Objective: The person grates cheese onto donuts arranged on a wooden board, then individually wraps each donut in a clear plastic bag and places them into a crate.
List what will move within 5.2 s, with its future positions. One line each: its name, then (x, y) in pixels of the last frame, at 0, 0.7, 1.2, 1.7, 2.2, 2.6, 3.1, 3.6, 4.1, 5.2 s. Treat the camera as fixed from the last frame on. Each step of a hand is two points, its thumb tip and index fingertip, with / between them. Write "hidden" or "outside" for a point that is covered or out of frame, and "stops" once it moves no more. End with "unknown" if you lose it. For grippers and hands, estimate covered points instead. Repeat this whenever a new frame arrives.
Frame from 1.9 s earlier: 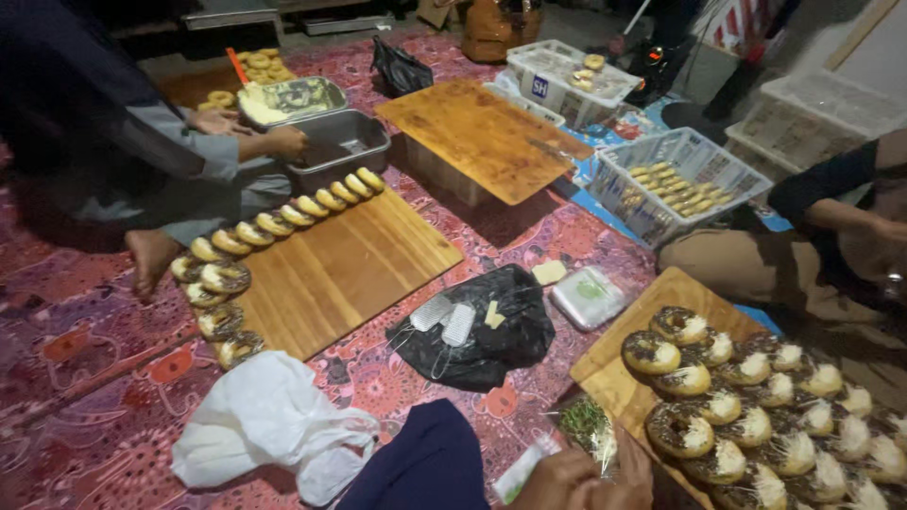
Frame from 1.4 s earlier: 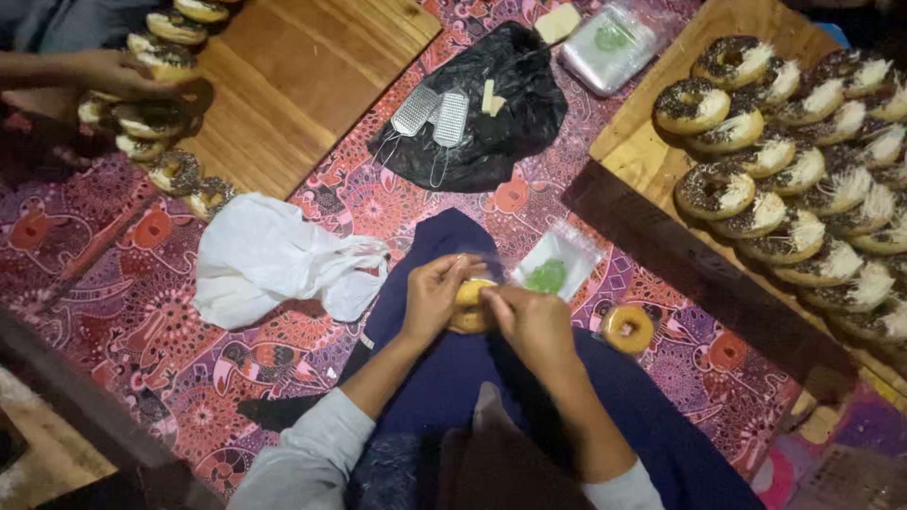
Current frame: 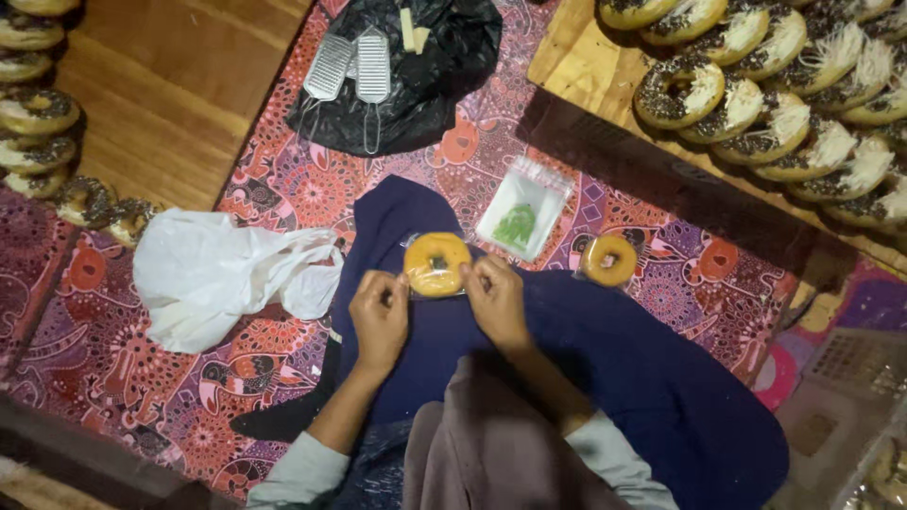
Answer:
chocolate cheese donut: (437, 264) hidden hidden (609, 247) stops
chocolate cheese donut: (677, 92) (677, 92) (677, 92) (677, 92) (662, 169) (616, 118) (498, 191) (427, 251) (440, 229) (540, 250)
clear bag with green logo: (437, 266) hidden hidden (608, 246) stops
clear bag with green logo: (523, 210) (536, 196) (569, 186) (609, 122) (564, 96) (616, 112) (504, 193) (427, 248) (440, 229) (540, 250)
left hand: (402, 270)/(399, 285) (541, 192)/(537, 190) (560, 153)/(571, 133) (575, 97)/(567, 74) (523, 77)/(546, 69) (627, 173)/(598, 118) (515, 253)/(525, 228) (418, 218)/(425, 214) (446, 243)/(429, 219) (507, 258)/(500, 261)
right hand: (462, 259)/(477, 274) (604, 200)/(644, 182) (598, 185)/(601, 158) (645, 136)/(664, 127) (631, 182)/(693, 139) (588, 154)/(658, 105) (521, 222)/(522, 181) (434, 240)/(429, 222) (474, 257)/(472, 227) (561, 251)/(559, 240)

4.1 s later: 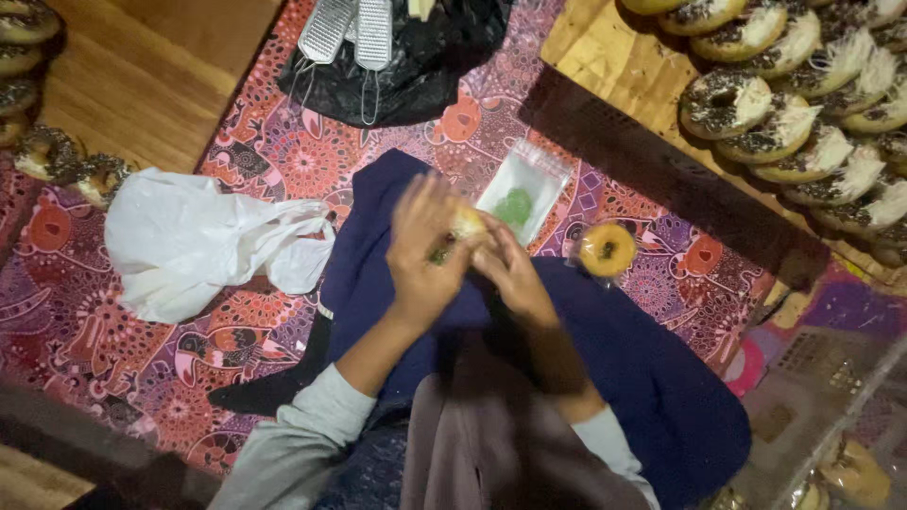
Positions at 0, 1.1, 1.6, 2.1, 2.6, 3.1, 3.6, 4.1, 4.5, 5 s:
chocolate cheese donut: (607, 249) (607, 249) (644, 281) outside outside outside outside outside hidden hidden
chocolate cheese donut: (456, 231) (547, 258) (644, 273) outside outside outside outside outside hidden hidden
chocolate cheese donut: (652, 4) (652, 4) (652, 4) (652, 4) (652, 4) (652, 4) (652, 4) (652, 4) (701, 30) (626, 88)
wrapped donut: hidden hidden (646, 289) outside outside outside outside outside hidden hidden
clear bag with green logo: (604, 249) (604, 249) (642, 281) outside outside outside outside outside hidden hidden
clear bag with green logo: (456, 231) (547, 258) (643, 272) outside outside outside outside outside hidden hidden
clear bag with green logo: (522, 195) (522, 195) (522, 195) (522, 195) (522, 195) (538, 212) (568, 194) (604, 96) (581, 76) (617, 74)
left hand: (466, 246)/(449, 221) (515, 263)/(508, 267) (623, 263)/(606, 256) (706, 294)/(696, 266) (565, 210)/(571, 193) (554, 193)/(552, 192) (578, 152)/(576, 113) (607, 77)/(606, 56) (548, 24)/(579, 29) (609, 47)/(644, 30)
right hand: (484, 261)/(481, 230) (563, 260)/(562, 248) (633, 279)/(635, 260) outside outside (716, 286)/(719, 280) (621, 178)/(626, 163) (623, 133)/(628, 98) (692, 54)/outside (623, 121)/(696, 62)

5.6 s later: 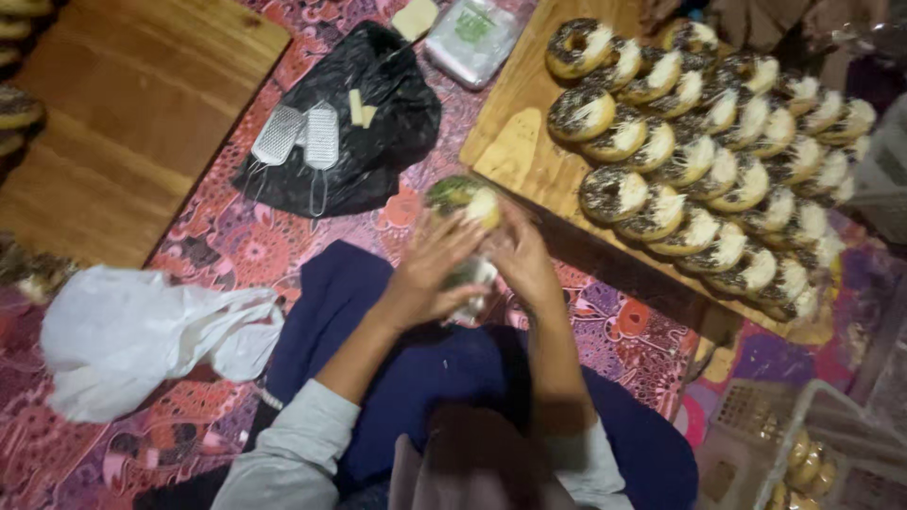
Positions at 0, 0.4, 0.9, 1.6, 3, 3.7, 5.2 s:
chocolate cheese donut: (463, 208) (360, 342) (382, 321) (369, 266) hidden (522, 299) (522, 299)
chocolate cheese donut: (582, 113) (582, 113) (582, 113) (582, 113) (582, 113) (582, 126) (364, 345)
clear bag with green logo: (463, 210) (357, 334) (378, 323) (369, 271) hidden (522, 299) (522, 299)
clear bag with green logo: (458, 269) (458, 269) (458, 269) (458, 269) (488, 248) (471, 151) (363, 332)
left hand: (476, 280)/(474, 245) (342, 300)/(351, 292) (345, 310)/(344, 299) (344, 301)/(347, 310) (514, 235)/(516, 218) (420, 125)/(455, 123) (344, 304)/(352, 298)
right hand: (476, 240)/(491, 192) (369, 321)/(368, 312) (402, 317)/(400, 288) (418, 282)/(422, 295) (516, 242)/(523, 216) (560, 151)/(613, 102) (370, 325)/(365, 309)

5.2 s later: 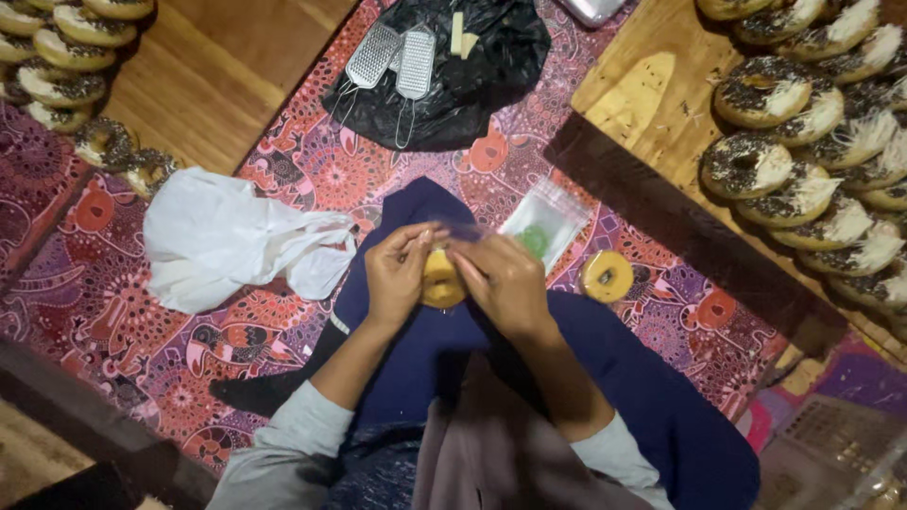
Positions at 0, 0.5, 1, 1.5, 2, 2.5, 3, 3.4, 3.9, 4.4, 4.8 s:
chocolate cheese donut: (442, 278) (471, 242) (450, 221) (600, 249) (611, 275) stops
chocolate cheese donut: (745, 164) (745, 164) (745, 164) (745, 164) (745, 164) (745, 164) (754, 166) (673, 186) (645, 178) (565, 194) (437, 273)
clear bag with green logo: (445, 265) (469, 238) (452, 222) (597, 249) (609, 274) stops
clear bag with green logo: (543, 227) (543, 227) (543, 227) (572, 219) (603, 251) (743, 220) (637, 145) (674, 178) (646, 168) (568, 194) (443, 267)
left hand: (431, 233)/(439, 228) (446, 249)/(445, 232) (429, 241)/(427, 254) (550, 221)/(547, 211) (592, 231)/(587, 214) (645, 246)/(658, 222) (593, 110)/(612, 125) (604, 123)/(639, 118) (629, 263)/(619, 221) (559, 268)/(569, 243) (425, 253)/(429, 245)
right hand: (455, 259)/(454, 241) (483, 278)/(482, 236) (510, 240)/(509, 255) (612, 249)/(620, 244) (594, 225)/(618, 207) (643, 245)/(665, 218) (716, 204)/(806, 151) (630, 225)/(708, 192) (625, 223)/(683, 181) (557, 226)/(598, 189) (457, 273)/(464, 257)

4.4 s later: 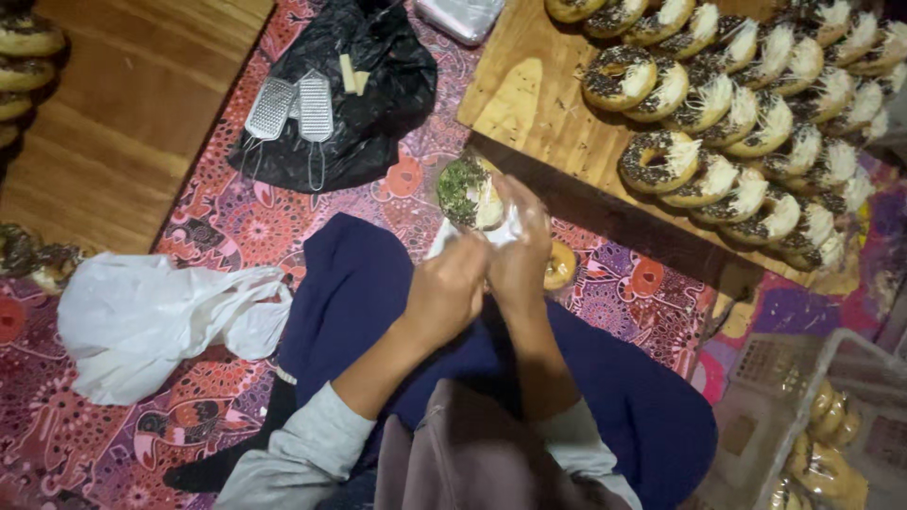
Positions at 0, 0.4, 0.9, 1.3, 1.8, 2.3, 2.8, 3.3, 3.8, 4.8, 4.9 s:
chocolate cheese donut: hidden hidden hidden hidden hidden hidden hidden hidden hidden (643, 266) (708, 300)
chocolate cheese donut: (557, 265) (557, 265) (557, 265) (557, 265) (557, 265) (557, 265) hidden hidden hidden (622, 267) (683, 300)
chocolate cheese donut: (471, 194) (368, 300) (364, 297) (364, 300) (371, 261) (514, 255) (553, 261) (534, 265) (544, 257) (650, 292) (726, 333)
clear bag with green logo: hidden hidden hidden hidden hidden hidden hidden hidden hidden (644, 266) (710, 299)
clear bag with green logo: (557, 265) (557, 265) (557, 265) (557, 265) (557, 265) (557, 265) hidden hidden hidden (616, 265) (676, 297)
clear bag with green logo: (469, 194) (367, 293) (356, 296) (360, 298) (371, 263) (516, 254) (557, 260) (542, 265) (553, 259) (665, 295) (744, 337)
left hand: (486, 266)/(489, 240) (352, 283)/(354, 275) (347, 287)/(351, 278) (349, 283)/(341, 265) (339, 275)/(337, 290) (514, 258)/(502, 236) (549, 260)/(527, 235) (528, 252)/(516, 248) (534, 254)/(514, 242) (633, 267)/(633, 235) (714, 317)/(704, 263)
right hand: (475, 226)/(501, 183) (392, 295)/(395, 278) (387, 260)/(373, 237) (403, 306)/(396, 277) (418, 262)/(418, 274) (546, 253)/(542, 245) (634, 270)/(638, 268) (582, 261)/(580, 254) (606, 268)/(620, 259) (630, 292)/(654, 264) (685, 331)/(708, 296)

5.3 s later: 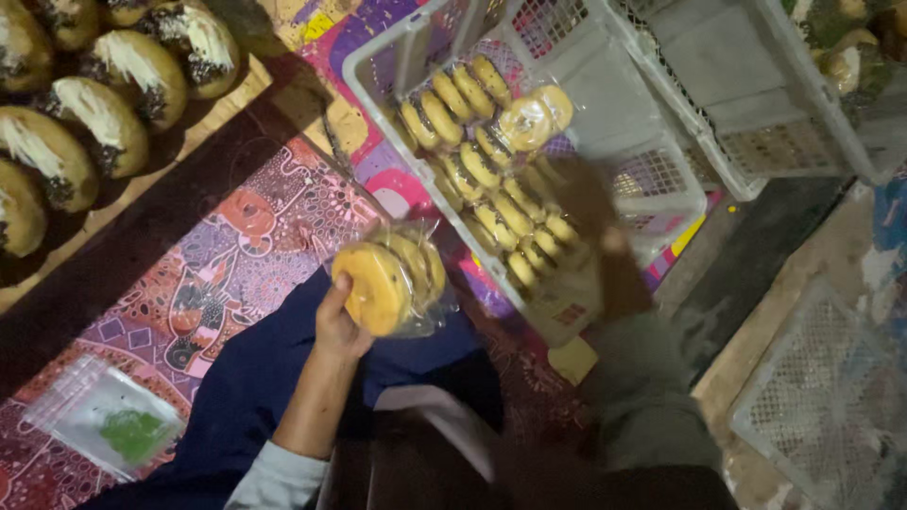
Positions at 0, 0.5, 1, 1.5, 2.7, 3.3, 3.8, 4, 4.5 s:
chocolate cheese donut: (422, 266) (413, 247) (418, 244) (436, 207) hidden hidden hidden hidden hidden
chocolate cheese donut: (402, 275) (395, 253) (401, 251) (423, 217) hidden hidden hidden hidden hidden
chocolate cheese donut: (371, 288) (367, 261) (375, 262) (401, 233) (266, 335) (239, 358) stops
chocolate cheese donut: (9, 295) (9, 295) (9, 295) (9, 295) (9, 295) (9, 295) (9, 295) (9, 295) (62, 314)
clear bag with green logo: (425, 266) (417, 247) (422, 244) (438, 207) hidden hidden hidden hidden hidden
clear bag with green logo: (402, 275) (395, 254) (401, 251) (423, 218) hidden hidden hidden hidden hidden
clear bag with green logo: (374, 289) (370, 261) (378, 262) (403, 233) (266, 335) (239, 358) stops
clear bag with green logo: (106, 418) (106, 418) (106, 418) (106, 418) (106, 418) (173, 427) (83, 378) (51, 383) (26, 391)
left hand: (342, 270)/(371, 244) (336, 256)/(365, 236) (341, 254)/(367, 236) (372, 227)/(393, 198) (249, 336)/(246, 332) (152, 444)/(134, 444) (50, 460)/outside outside outside
right hand: (535, 195)/(534, 166) (580, 207)/(569, 200) (534, 119)/(561, 103) (488, 163)/(499, 116) (428, 110)/(431, 107) (144, 425)/(139, 395) (58, 460)/outside (24, 460)/outside (35, 395)/(2, 318)

